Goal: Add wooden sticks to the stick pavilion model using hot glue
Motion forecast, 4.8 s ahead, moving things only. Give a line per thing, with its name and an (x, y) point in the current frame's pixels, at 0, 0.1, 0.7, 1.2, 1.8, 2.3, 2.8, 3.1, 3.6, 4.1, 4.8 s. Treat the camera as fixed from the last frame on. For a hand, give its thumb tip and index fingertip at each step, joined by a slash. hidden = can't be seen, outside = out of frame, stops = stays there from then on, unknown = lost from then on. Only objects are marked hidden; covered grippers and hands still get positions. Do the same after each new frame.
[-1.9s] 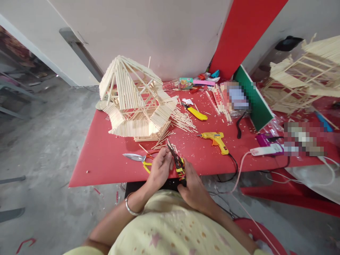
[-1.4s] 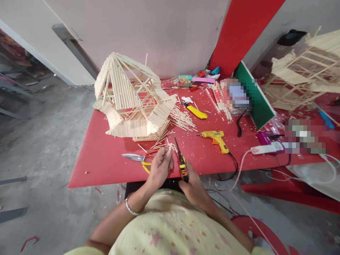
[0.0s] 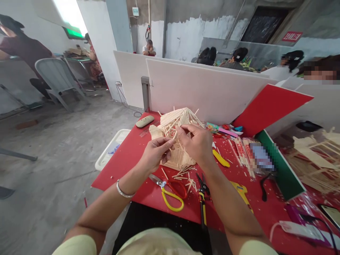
black and yellow snips: (203, 196) (203, 196) (203, 196) (203, 196) (203, 196) (203, 196) (203, 196) (203, 196) (208, 195) (212, 202) (205, 199)
short wooden stick: (175, 136) (174, 135) (174, 131) (175, 131) (175, 130) (176, 130) (171, 138) (199, 189) (197, 186) (201, 186) (201, 187)
left hand: (175, 140)/(174, 144) (174, 139)/(173, 143) (175, 135)/(173, 142) (178, 135)/(175, 140) (176, 132)/(174, 140) (176, 133)/(174, 139) (170, 147)/(169, 151) (194, 193)/(190, 200) (199, 192)/(195, 196) (203, 191)/(198, 194) (203, 192)/(198, 197)
right hand: (180, 128)/(179, 130) (179, 127)/(178, 129) (183, 133)/(176, 123) (183, 133)/(176, 122) (183, 132)/(177, 121) (183, 133)/(178, 121) (195, 147)/(189, 135) (210, 192)/(205, 185) (204, 217)/(216, 196) (216, 230)/(208, 198) (204, 216)/(205, 193)

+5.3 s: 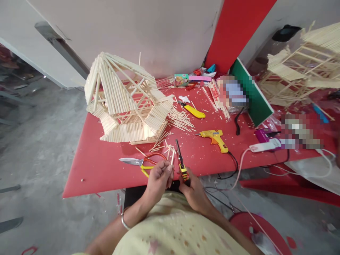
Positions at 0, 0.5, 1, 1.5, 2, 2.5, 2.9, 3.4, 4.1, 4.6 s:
black and yellow snips: (183, 166) (180, 153) (174, 150) (168, 167) stops
short wooden stick: (173, 159) (95, 120) (94, 103) (92, 98) (93, 98) (94, 103) (93, 102) (94, 103) (93, 102) (91, 101)
left hand: (172, 164)/(172, 168) (95, 134)/(105, 140) (94, 106)/(105, 116) (96, 104)/(108, 114) (95, 104)/(107, 114) (97, 105)/(107, 114) (96, 107)/(105, 115) stops
right hand: (182, 182)/(178, 175) (181, 159)/(190, 145) (177, 156)/(180, 141) (140, 147)/(127, 125) (130, 138)/(116, 117) (102, 110)/(81, 84) (100, 105)/(87, 84) (110, 107)/(87, 86) (111, 107)/(84, 82) (111, 108)/(82, 82)

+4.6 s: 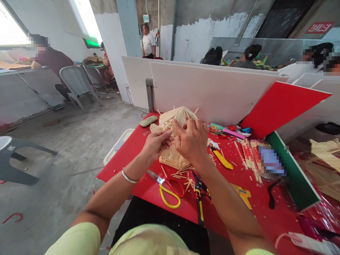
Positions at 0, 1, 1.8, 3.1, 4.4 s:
black and yellow snips: (200, 191) (209, 194) (202, 201) (209, 200) (194, 193)
short wooden stick: (172, 127) (191, 186) (199, 188) (194, 184) (170, 129)
left hand: (173, 131)/(171, 136) (189, 193)/(186, 199) (199, 195)/(195, 200) (193, 192)/(192, 196) (173, 132)/(171, 137)
right hand: (179, 135)/(175, 119) (209, 208)/(212, 196) (203, 225)/(208, 196) (207, 212)/(215, 199) (177, 134)/(173, 121)

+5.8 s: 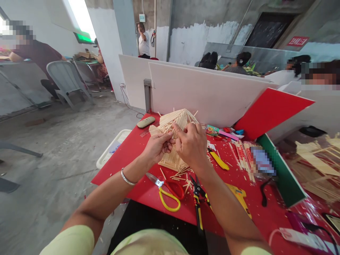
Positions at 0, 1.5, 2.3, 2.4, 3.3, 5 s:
yellow hot glue gun: (239, 196) (239, 196) (239, 196) (239, 196) (239, 196) (223, 132)
right hand: (180, 136)/(175, 123) (180, 135)/(174, 122) (180, 135)/(174, 122) (180, 135)/(175, 122) (181, 137)/(175, 122) (224, 143)/(221, 138)

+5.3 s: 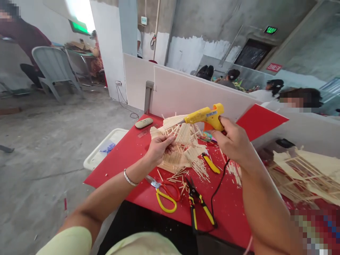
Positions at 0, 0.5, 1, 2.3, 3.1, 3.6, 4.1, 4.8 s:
yellow hot glue gun: (206, 116) (196, 121) (194, 121) (199, 117) (200, 117) (203, 118) (202, 118) (197, 123)
left hand: (176, 136)/(175, 140) (175, 136)/(173, 142) (174, 137)/(173, 143) (169, 142)/(169, 143) (170, 142)/(169, 143) (171, 143)/(170, 144) (174, 143)/(172, 148) (173, 143)/(173, 148)
right hand: (214, 130)/(211, 126) (199, 130)/(208, 122) (200, 128)/(205, 122) (203, 126)/(210, 120) (205, 127)/(211, 121) (208, 127)/(214, 121) (206, 128)/(212, 121) (204, 131)/(208, 124)

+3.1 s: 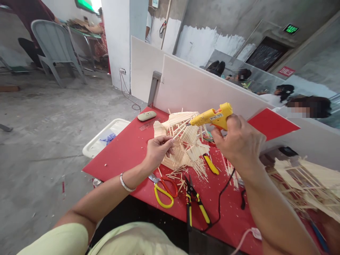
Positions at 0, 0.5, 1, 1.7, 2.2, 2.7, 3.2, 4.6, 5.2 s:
short wooden stick: (180, 132) (182, 132) (182, 133) (181, 133) (181, 131) (185, 128) stops
yellow hot glue gun: (214, 116) (216, 117) (215, 117) (210, 122) (206, 123) (211, 122) (220, 117) (216, 115) (216, 115)
left hand: (176, 140)/(175, 140) (178, 140)/(176, 141) (181, 141)/(178, 146) (180, 141)/(178, 146) (181, 137)/(179, 143) (183, 136)/(181, 142) (185, 134)/(182, 139) (182, 135)/(181, 139) (182, 135)/(181, 139)
right hand: (217, 128)/(224, 121) (221, 128)/(227, 122) (219, 128)/(226, 122) (215, 132)/(221, 124) (215, 132)/(217, 125) (218, 131)/(222, 123) (223, 129)/(230, 120) (222, 127)/(227, 119) (222, 127)/(227, 118)

